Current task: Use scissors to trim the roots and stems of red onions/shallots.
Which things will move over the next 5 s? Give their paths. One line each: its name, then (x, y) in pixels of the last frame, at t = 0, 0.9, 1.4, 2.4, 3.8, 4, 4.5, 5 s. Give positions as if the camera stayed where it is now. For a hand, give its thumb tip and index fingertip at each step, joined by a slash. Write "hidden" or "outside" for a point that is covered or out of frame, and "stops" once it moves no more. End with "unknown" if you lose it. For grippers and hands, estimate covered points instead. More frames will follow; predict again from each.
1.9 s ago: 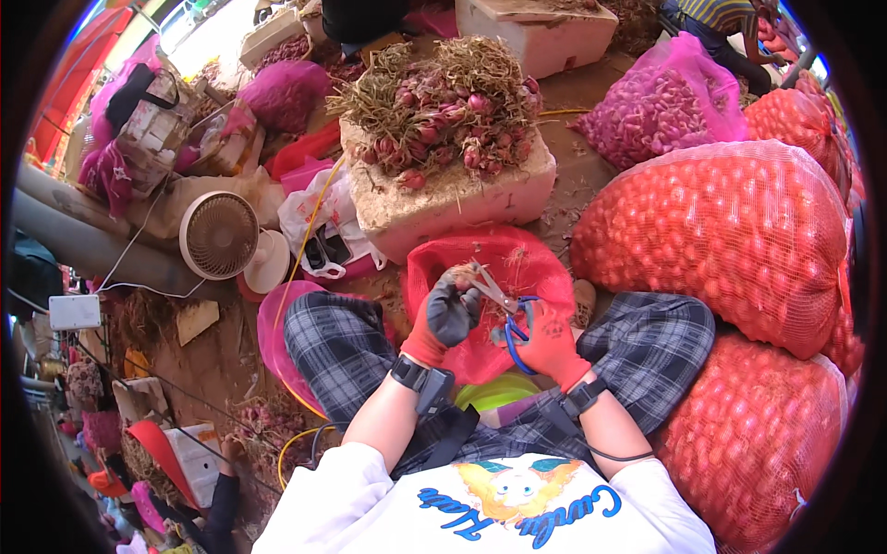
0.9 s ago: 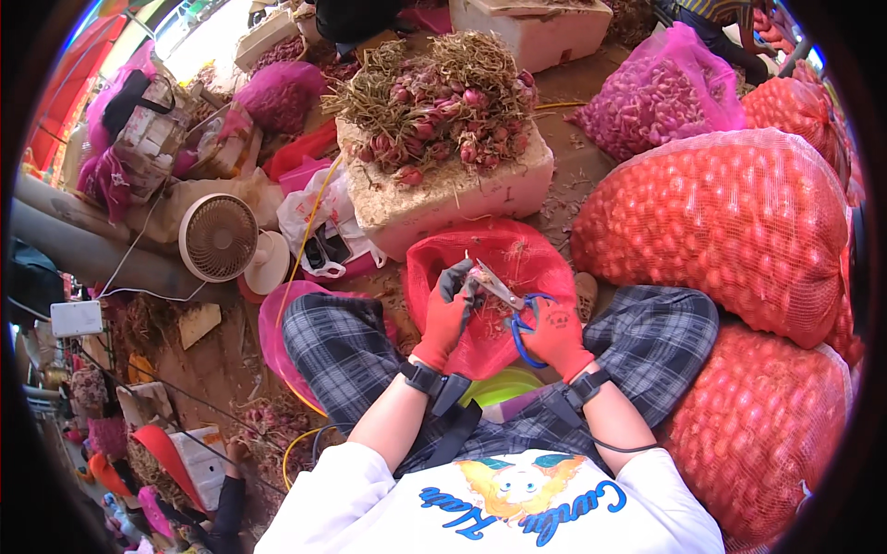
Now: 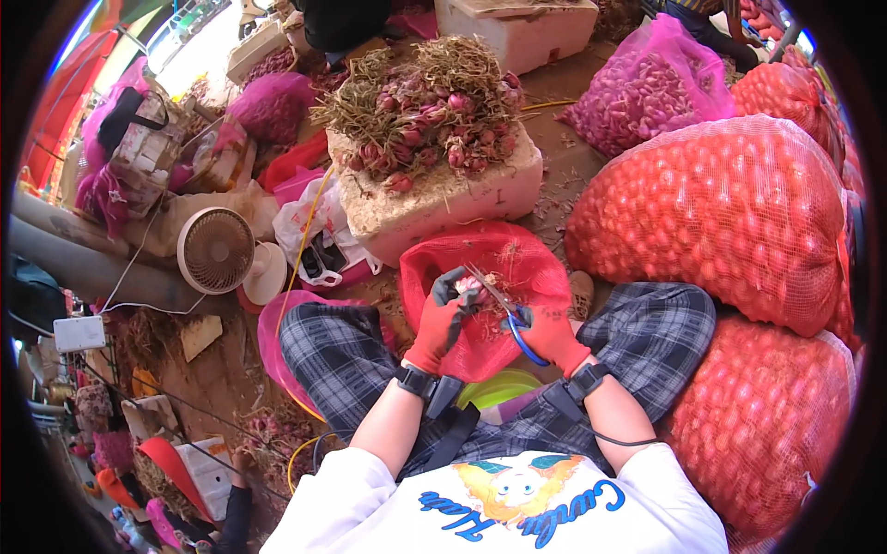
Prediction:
blue-handled scissors: (506, 307) (518, 298) (499, 296) (520, 289) (522, 292) (505, 302) (527, 280) (527, 286)
shallot cluster with dry stem: (468, 287) (465, 276) (491, 303) (501, 295) (505, 301) (497, 311) (501, 305) (509, 317)
left hand: (473, 291)/(472, 274) (454, 280)/(449, 256) (482, 290)/(489, 296) (480, 283)/(493, 289) (494, 300)/(499, 300) (492, 312)/(498, 310) (486, 300)/(494, 300) (497, 305)/(505, 311)
right hand: (504, 328)/(519, 319) (508, 322)/(523, 317) (494, 320)/(496, 300) (509, 309)/(510, 289) (512, 306)/(514, 294) (507, 315)/(510, 302) (514, 304)/(509, 300) (521, 309)/(516, 309)

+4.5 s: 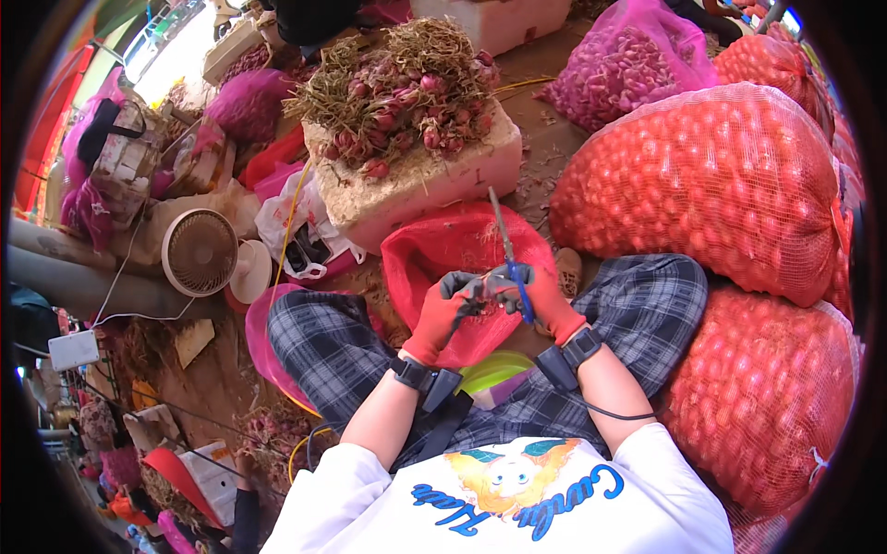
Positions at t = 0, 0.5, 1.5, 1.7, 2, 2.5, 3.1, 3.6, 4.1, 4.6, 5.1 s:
blue-handled scissors: (510, 259) (510, 265) (516, 272) (516, 262) (497, 272) (527, 253) (495, 279) (505, 274) (505, 264) (488, 274) (492, 273)
shallot cluster with dry stem: (485, 287) (493, 298) (447, 267) (473, 275) (486, 296) (489, 288) (447, 268) (454, 263) (492, 295) (477, 275) (476, 284)
left hand: (469, 282)/(477, 282) (480, 287)/(489, 292) (432, 263)/(444, 261) (455, 270)/(470, 270) (479, 293)/(487, 291) (479, 296)/(483, 281) (431, 266)/(441, 262) (454, 274)/(454, 264) (476, 287)/(487, 287) (467, 279)/(472, 280) (477, 293)/(479, 286)
right hand: (498, 284)/(493, 281) (506, 289)/(500, 289) (508, 284)/(505, 291) (500, 281)/(496, 281) (491, 296)/(495, 281) (513, 263)/(507, 266) (484, 301)/(489, 292) (498, 291)/(506, 276) (506, 279)/(510, 263) (486, 292)/(490, 274) (482, 291)/(483, 273)

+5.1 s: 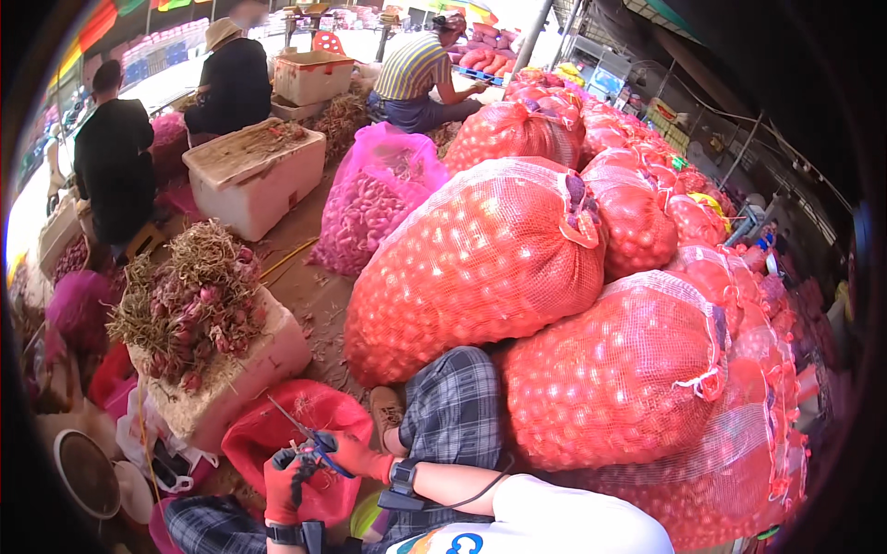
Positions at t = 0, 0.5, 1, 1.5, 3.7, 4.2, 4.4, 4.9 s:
blue-handled scissors: (313, 438) (322, 426) (314, 433) (327, 418) (321, 424) (323, 425) (321, 419) (327, 417)
shallot cluster with dry stem: (305, 452) (308, 454) (308, 453) (315, 436) (317, 453) (312, 443) (316, 444) (308, 443)
left hand: (308, 458)/(308, 453) (307, 455)/(306, 456) (319, 466)/(314, 465) (299, 439)/(305, 437) (306, 462)/(304, 456) (308, 448)/(312, 447) (303, 449)/(306, 445) (313, 453)/(305, 440)
right hand: (313, 455)/(307, 441) (316, 446)/(310, 442) (315, 449)/(316, 437) (319, 442)/(315, 432) (322, 453)/(315, 447) (325, 448)/(319, 440) (318, 441)/(315, 435) (321, 437)/(316, 424)

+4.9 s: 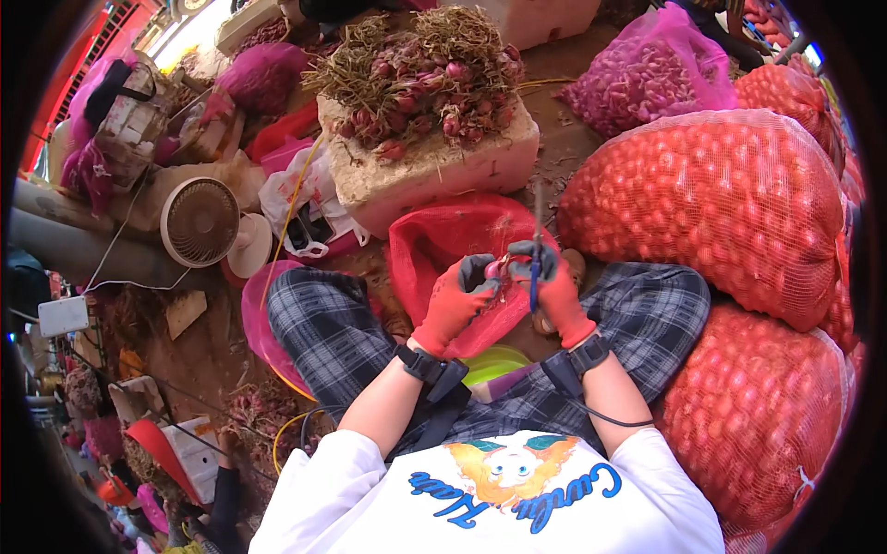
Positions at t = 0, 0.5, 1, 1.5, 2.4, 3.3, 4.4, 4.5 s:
blue-handled scissors: (535, 253) (500, 271) (514, 262) (507, 266) (509, 270) (506, 278) (530, 260) (526, 266)
shallot cluster with dry stem: (498, 269) (495, 289) (498, 276) (494, 281) (463, 256) (452, 245) (496, 280) (499, 286)
left hand: (497, 282)/(496, 264) (497, 296)/(499, 288) (486, 273)/(493, 268) (485, 274)/(494, 274) (457, 255)/(466, 250) (440, 247)/(448, 241) (482, 277)/(498, 272) (480, 277)/(498, 273)
right hand: (515, 270)/(518, 254) (500, 292)/(512, 270) (509, 280)/(515, 259) (512, 281)/(523, 255) (496, 295)/(519, 273) (501, 300)/(529, 282) (514, 274)/(508, 269) (514, 276)/(510, 269)

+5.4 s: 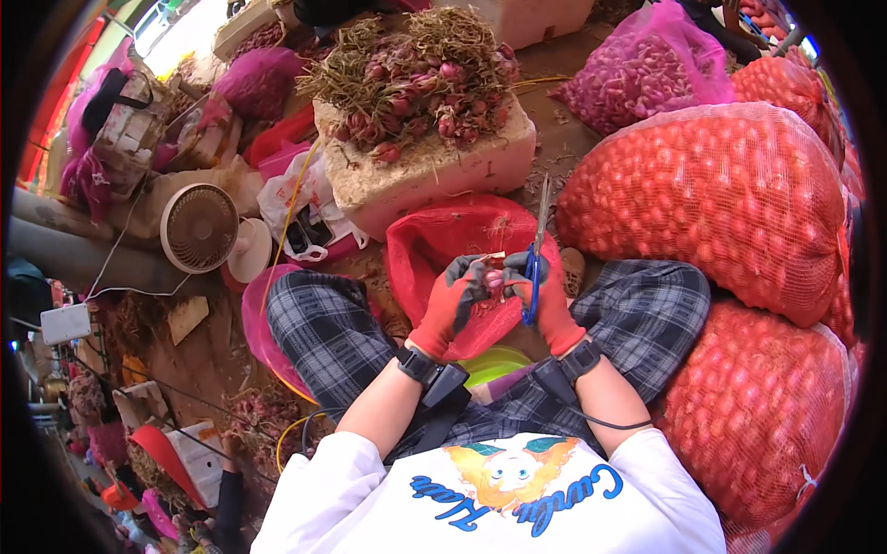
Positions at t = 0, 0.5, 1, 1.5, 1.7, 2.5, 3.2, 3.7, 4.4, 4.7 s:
blue-handled scissors: (536, 251) (532, 253) (525, 256) (509, 268) (513, 262) (496, 272) (510, 267) (504, 270) (522, 253) (518, 257)
shallot cluster with dry stem: (493, 277) (501, 263) (488, 287) (486, 289) (487, 289) (478, 286) (468, 259) (454, 253) (274, 270) (263, 287)
left hand: (477, 263)/(488, 263) (456, 260)/(467, 255) (479, 274)/(489, 284) (478, 274)/(485, 289) (479, 274)/(486, 284) (486, 291)/(494, 284) (469, 277)/(466, 248) (453, 265)/(445, 242) (265, 282)/(265, 271) (239, 282)/(261, 259)
right hand: (508, 280)/(509, 264) (515, 273)/(518, 260) (508, 290)/(500, 280) (495, 295)/(495, 296) (500, 290)/(497, 291) (494, 287)/(501, 268) (497, 288)/(509, 271) (495, 295)/(521, 273) (508, 274)/(525, 264) (508, 278)/(512, 264)

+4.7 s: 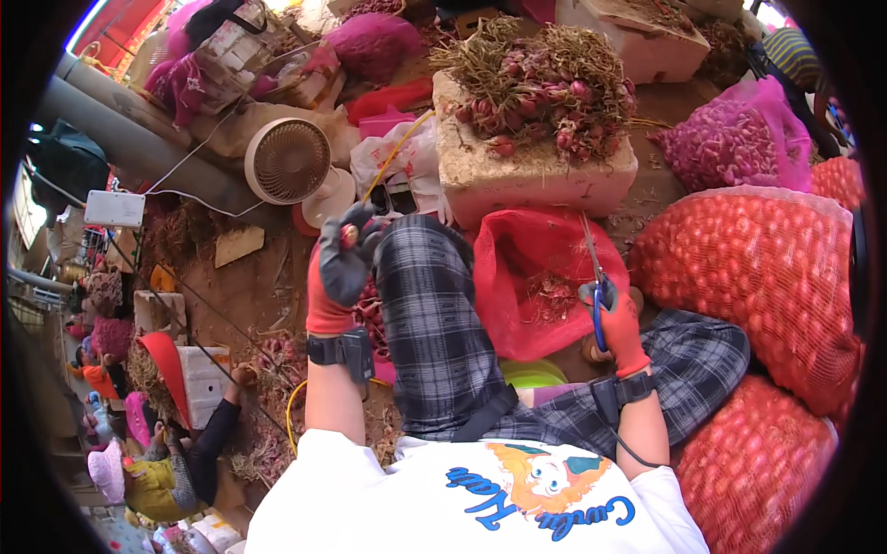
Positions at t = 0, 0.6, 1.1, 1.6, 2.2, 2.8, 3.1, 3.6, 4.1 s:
blue-handled scissors: (599, 277) (608, 278) (610, 274) (621, 275) (611, 275) (629, 278) (629, 287) (631, 303) (619, 297)
shallot cluster with dry stem: (351, 234) (573, 291) (571, 290) (579, 287) (554, 277) (380, 219) hidden hidden hidden
left hand: (328, 221)/(356, 207) (565, 278)/(582, 268) (563, 295)/(570, 279) (578, 300)/(586, 288) (550, 280)/(561, 262) (371, 223)/(381, 207) (327, 295)/(318, 294) (385, 296)/(380, 296) (318, 275)/(315, 277)
right hand: (585, 294)/(590, 283) (584, 296)/(577, 291) (584, 291)/(588, 280) (591, 295)/(590, 284) (592, 287)/(589, 278) (614, 286)/(604, 283) (614, 292)/(608, 295) (616, 313)/(614, 310) (603, 307)/(602, 305)

